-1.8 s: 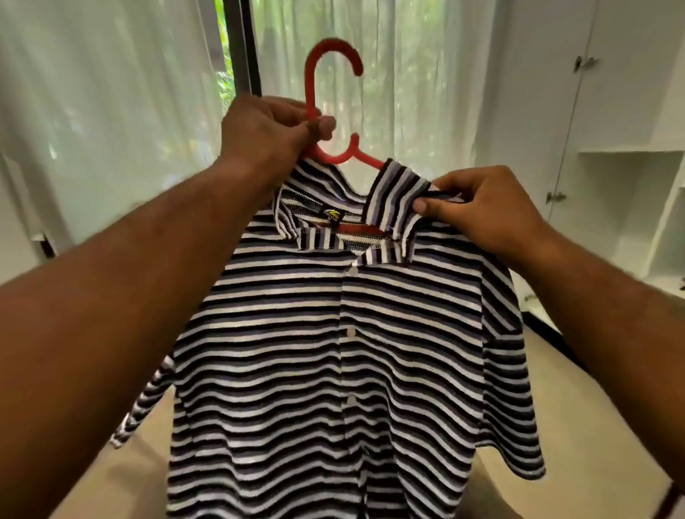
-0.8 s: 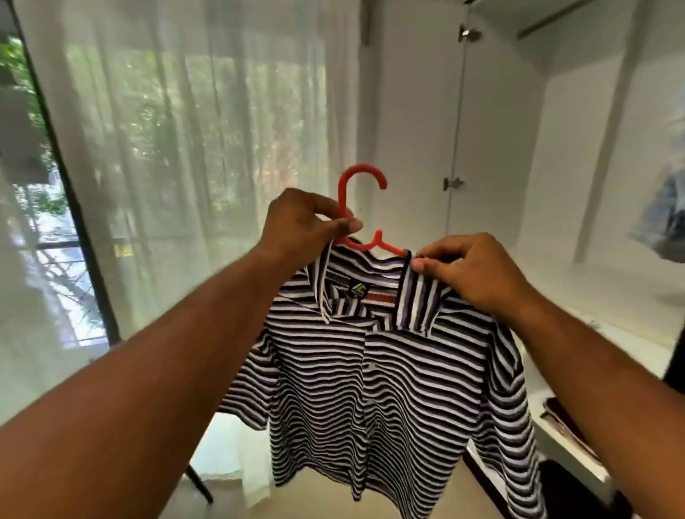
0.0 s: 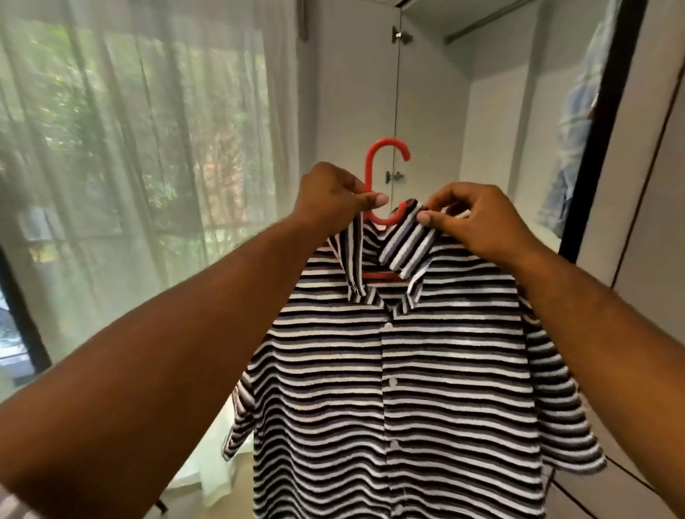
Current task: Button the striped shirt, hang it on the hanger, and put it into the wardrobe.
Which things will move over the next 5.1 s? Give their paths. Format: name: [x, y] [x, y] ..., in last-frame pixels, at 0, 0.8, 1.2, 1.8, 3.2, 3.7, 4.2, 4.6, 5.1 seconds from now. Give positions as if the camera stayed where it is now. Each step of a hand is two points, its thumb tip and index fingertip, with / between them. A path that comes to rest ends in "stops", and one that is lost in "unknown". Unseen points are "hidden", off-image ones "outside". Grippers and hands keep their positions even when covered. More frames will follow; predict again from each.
striped shirt: [391, 385] [386, 316] [394, 294] [403, 253] [502, 169] [552, 135] [579, 107] [584, 93] [571, 108]
red plastic hanger: [383, 220] [383, 194] [405, 192] [419, 167] [504, 97] [533, 71] [571, 24] [565, 8] [553, 23]
left hand: [386, 198]/[372, 202] [389, 163]/[378, 165] [402, 173]/[391, 174] [346, 176]/[350, 180] [495, 101]/[498, 93] [533, 74]/[531, 65] [541, 72]/[543, 59] [535, 78]/[537, 63] [521, 91]/[524, 77]
right hand: [418, 216]/[424, 209] [442, 177]/[441, 179] [383, 135]/[385, 146] [405, 129]/[408, 134] [515, 116]/[524, 121] [555, 59]/[561, 68] [593, 6]/outside outside [575, 5]/outside

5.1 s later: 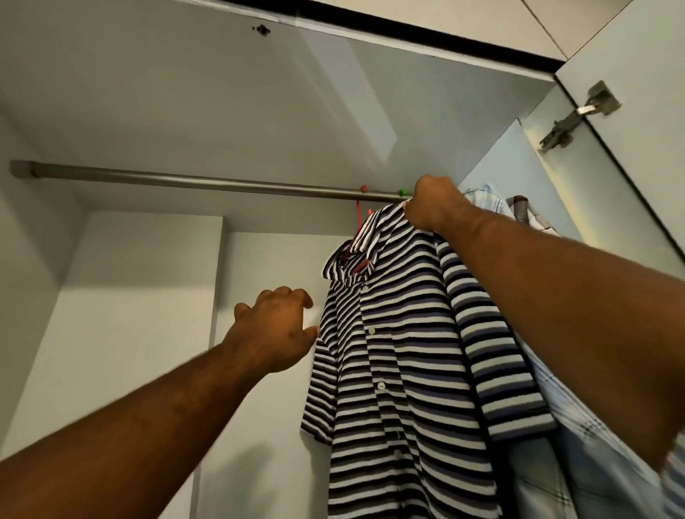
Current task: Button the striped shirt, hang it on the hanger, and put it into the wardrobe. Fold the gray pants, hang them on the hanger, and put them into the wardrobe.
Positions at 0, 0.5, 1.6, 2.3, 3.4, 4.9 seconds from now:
striped shirt: [407, 375] [410, 422] hidden hidden hidden hidden
red plastic hanger: [361, 219] [351, 233] hidden hidden hidden hidden
left hand: [321, 322]/[311, 294] [312, 352]/[298, 311] unknown
right hand: [413, 204]/[420, 199] [431, 231]/[427, 201] unknown

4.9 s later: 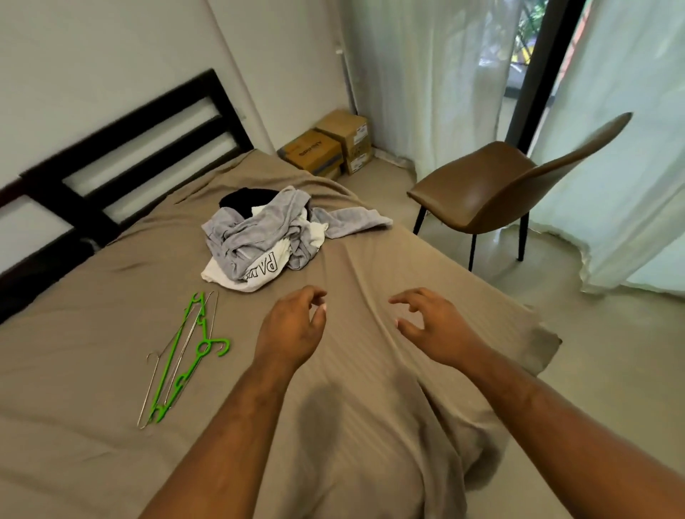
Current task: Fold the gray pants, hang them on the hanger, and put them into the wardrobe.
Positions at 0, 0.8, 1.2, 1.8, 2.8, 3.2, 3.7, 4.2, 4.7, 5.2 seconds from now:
gray pants: [273, 230] [273, 230] [273, 230] [274, 219] [280, 255] [345, 301] [366, 301] [379, 315] [372, 310] [335, 297]
left hand: [323, 306]/[325, 293] [407, 293]/[418, 279] [335, 288]/[344, 279] [243, 272]/[237, 259] [274, 289]/[278, 279] [322, 376]/[327, 365] [323, 361]/[332, 338] [307, 384]/[309, 378] [315, 389]/[325, 388] [302, 385]/[303, 380]
right hand: [398, 320]/[390, 300] [401, 311]/[408, 289] [335, 307]/[340, 288] [272, 329]/[273, 311] [280, 339]/[292, 320] [344, 371]/[348, 365] [379, 379]/[386, 370] [405, 420]/[411, 413] [420, 412]/[431, 415] [314, 374]/[307, 372]

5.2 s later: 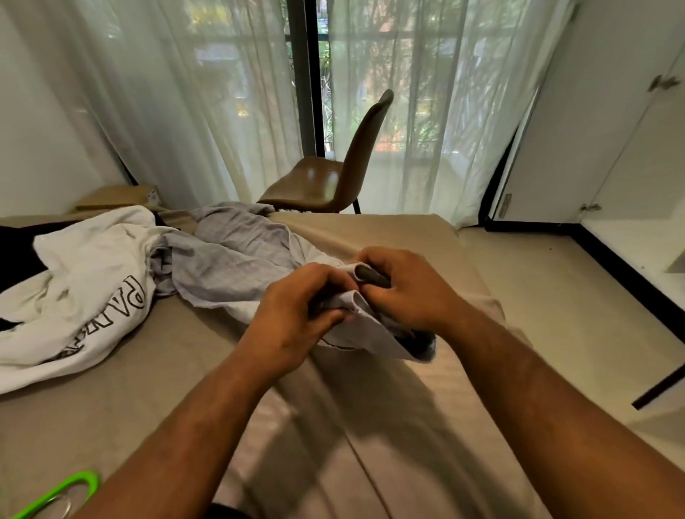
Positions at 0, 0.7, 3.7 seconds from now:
gray pants: [268, 273] [242, 245] hidden
left hand: [349, 314]/[354, 286] [343, 237]/[314, 201] unknown
right hand: [354, 285]/[348, 278] [364, 234]/[351, 200] unknown

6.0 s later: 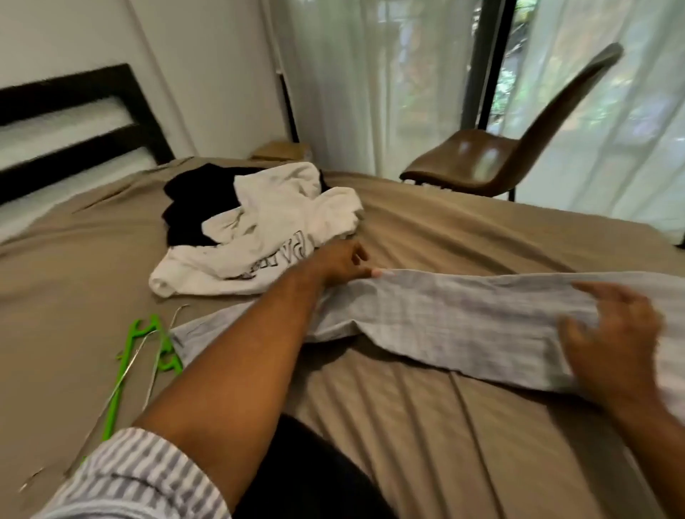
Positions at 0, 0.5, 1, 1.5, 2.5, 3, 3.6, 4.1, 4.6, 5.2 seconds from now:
gray pants: [471, 321] [428, 324] [419, 320] [423, 319] [439, 318] [430, 327] [387, 337] stops
green plastic hanger: [144, 358] [144, 358] [144, 358] [144, 358] [144, 358] [144, 358] [156, 443] [98, 445] [151, 258] [368, 263]
left hand: [381, 273]/[364, 261] [248, 322]/[232, 313] [230, 285]/[210, 283] [205, 261]/[195, 256] [221, 274]/[201, 274] [198, 289]/[199, 274] [214, 424]/[175, 417] [129, 389]/[120, 382] [109, 186]/[124, 192] [341, 220]/[350, 220]
right hand: [577, 315]/[588, 287] [335, 368]/[335, 336] [353, 347]/[351, 329] [366, 327]/[361, 310] [365, 323]/[365, 299] [366, 324]/[373, 292] [285, 327]/[288, 311] [280, 329]/[275, 325] [310, 300]/[301, 293] [399, 310]/[395, 293]

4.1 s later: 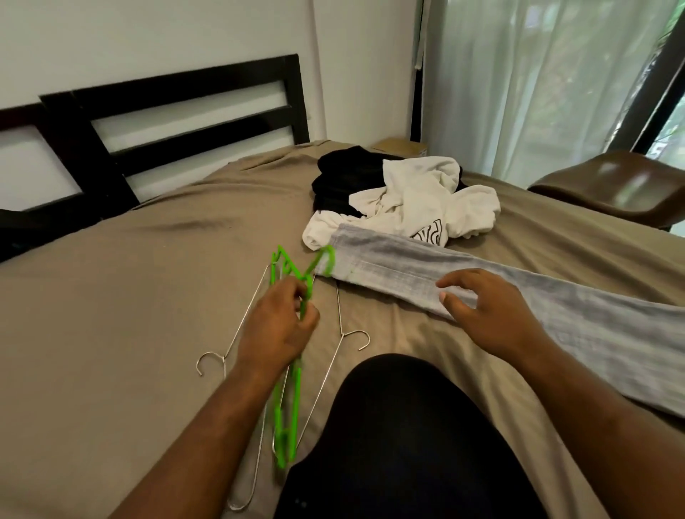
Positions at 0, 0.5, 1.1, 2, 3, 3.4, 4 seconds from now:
gray pants: [557, 326] [557, 326] [557, 326] [580, 317] [603, 313] [553, 313] [660, 335]
green plastic hanger: [291, 337] [363, 209] [513, 258] [416, 174] [359, 158] [364, 171] [435, 174]
left hand: [311, 305]/[306, 298] [353, 144]/[355, 151] [505, 210]/[511, 213] [417, 180]/[421, 176] [363, 163]/[368, 154] [364, 176]/[365, 167] [438, 169]/[443, 164]
right hand: [443, 290]/[435, 286] [482, 270]/[476, 263] [550, 306]/[548, 289] [458, 250]/[445, 238] [446, 246]/[441, 211] [390, 279]/[377, 247] [562, 246]/[558, 251]

